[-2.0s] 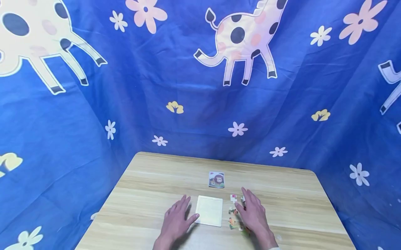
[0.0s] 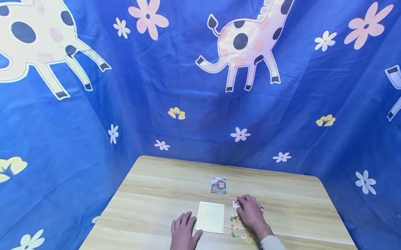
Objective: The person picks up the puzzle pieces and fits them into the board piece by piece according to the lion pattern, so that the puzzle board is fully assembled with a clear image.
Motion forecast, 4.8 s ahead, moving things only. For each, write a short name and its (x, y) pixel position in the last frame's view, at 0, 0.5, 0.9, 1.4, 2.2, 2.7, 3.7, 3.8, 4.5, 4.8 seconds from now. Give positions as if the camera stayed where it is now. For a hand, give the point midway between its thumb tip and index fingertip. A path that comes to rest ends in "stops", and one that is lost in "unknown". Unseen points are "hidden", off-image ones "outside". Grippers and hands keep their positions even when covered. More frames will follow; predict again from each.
white puzzle piece with pink mark: (236, 204) (236, 204) (236, 203) (237, 204) (230, 205) (222, 206) (212, 208) (211, 208) (208, 207) (207, 207)
right hand: (227, 204) (226, 205) (226, 204) (228, 205) (221, 206) (213, 207) (201, 208) (201, 208) (197, 208) (197, 207)

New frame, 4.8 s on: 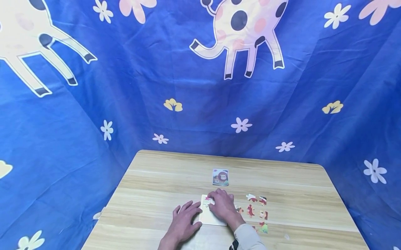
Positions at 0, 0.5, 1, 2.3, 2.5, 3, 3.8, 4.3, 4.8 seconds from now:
right hand: (198, 202) (198, 202) (198, 201) (227, 200) (231, 200) (236, 200) stops

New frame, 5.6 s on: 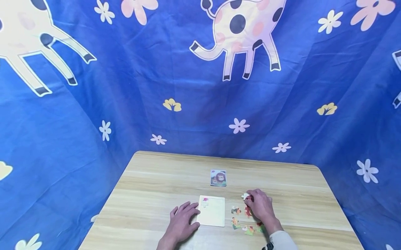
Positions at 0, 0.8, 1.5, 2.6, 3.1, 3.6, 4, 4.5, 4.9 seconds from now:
white and red puzzle piece: (247, 197) (239, 195) (231, 195) (219, 200) (215, 201) (214, 201) stops
right hand: (236, 198) (227, 196) (219, 195) (207, 201) (203, 202) stops

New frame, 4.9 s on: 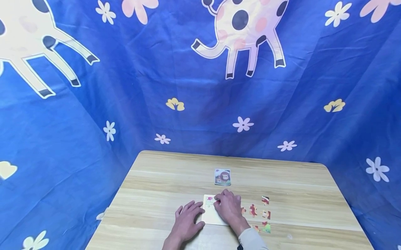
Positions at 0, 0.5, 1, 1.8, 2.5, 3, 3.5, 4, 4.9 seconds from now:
right hand: (204, 202) (204, 201) (210, 200) (222, 199) (234, 200) (240, 200) (246, 201) (252, 201) (256, 201)

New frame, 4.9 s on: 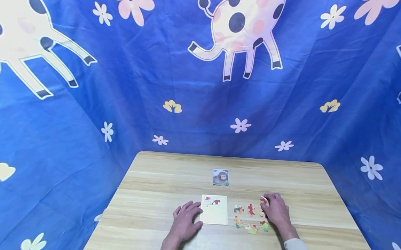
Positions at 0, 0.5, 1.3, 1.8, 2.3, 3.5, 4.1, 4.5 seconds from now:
dark red and green corner puzzle piece: (264, 200) (263, 199) (257, 197) (252, 197) (246, 197) (230, 201) (225, 201) (223, 201)
right hand: (253, 200) (252, 200) (248, 198) (243, 197) (236, 197) (219, 199) (215, 201) (214, 202)

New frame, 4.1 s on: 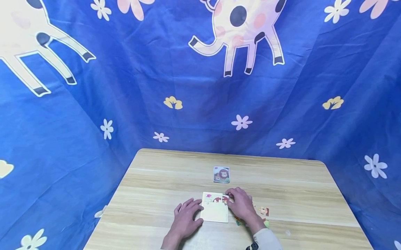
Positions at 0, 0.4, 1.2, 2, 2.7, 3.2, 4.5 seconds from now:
right hand: (215, 199) (214, 200) (212, 200) (212, 199) (223, 203) (226, 204) (230, 206)

